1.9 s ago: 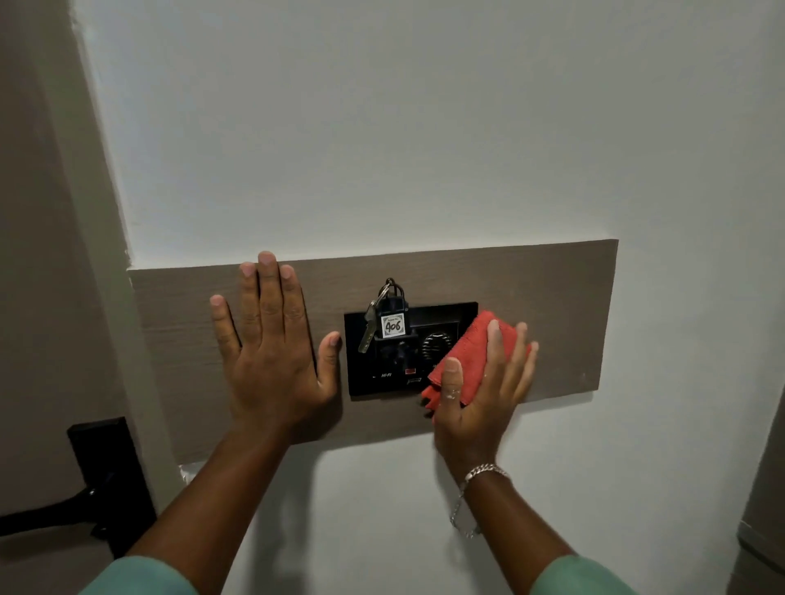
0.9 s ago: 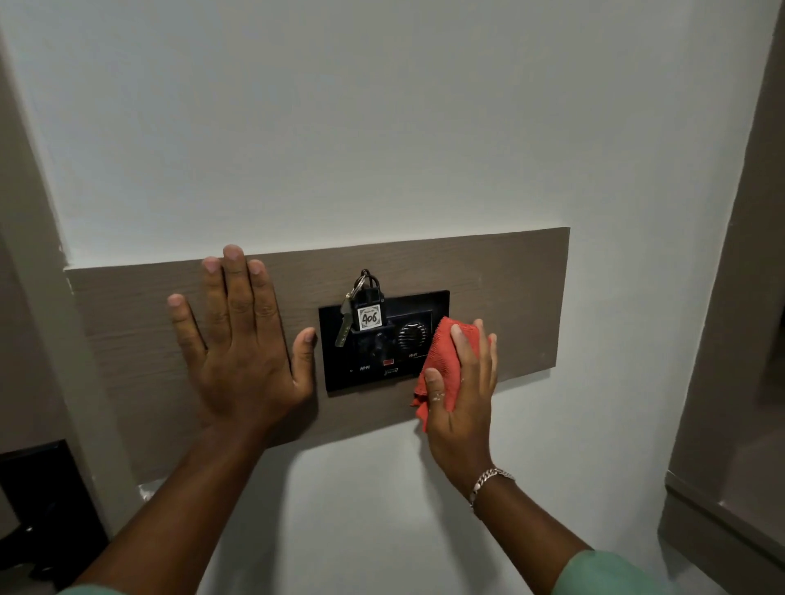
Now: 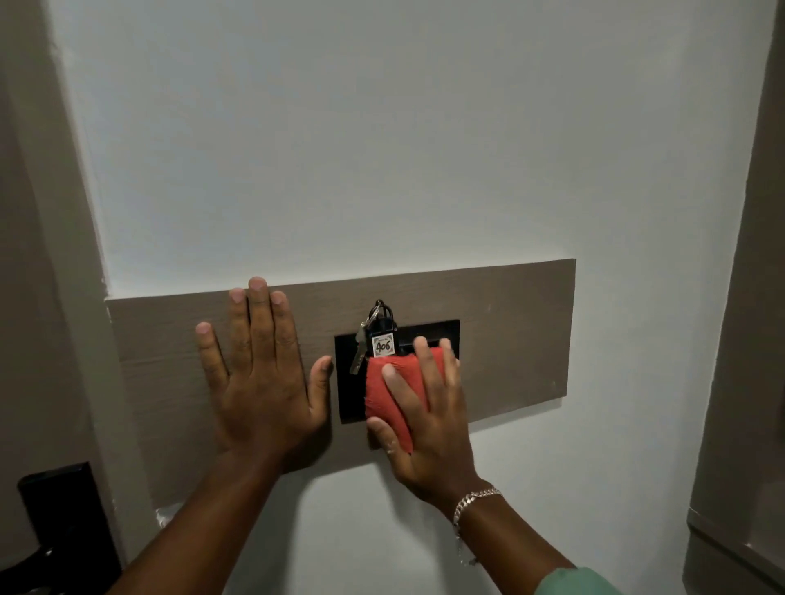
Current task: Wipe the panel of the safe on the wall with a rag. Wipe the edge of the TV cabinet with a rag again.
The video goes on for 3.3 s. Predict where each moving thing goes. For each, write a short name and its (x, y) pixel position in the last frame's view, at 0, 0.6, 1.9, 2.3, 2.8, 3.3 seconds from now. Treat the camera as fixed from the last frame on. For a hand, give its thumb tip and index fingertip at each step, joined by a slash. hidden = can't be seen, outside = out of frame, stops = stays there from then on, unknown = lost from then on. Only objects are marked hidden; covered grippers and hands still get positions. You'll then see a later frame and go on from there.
red rag: (405, 395) (402, 370) (447, 381) (509, 450) (682, 494) outside
left hand: (319, 350)/(267, 288) (323, 350)/(268, 290) (313, 395)/(266, 341) (523, 444)/(525, 453) (690, 489)/(675, 481) outside/(780, 550)
right hand: (373, 415)/(390, 359) (367, 377)/(390, 317) (425, 397)/(439, 340) (501, 485)/(526, 396) (698, 492)/(693, 480) outside

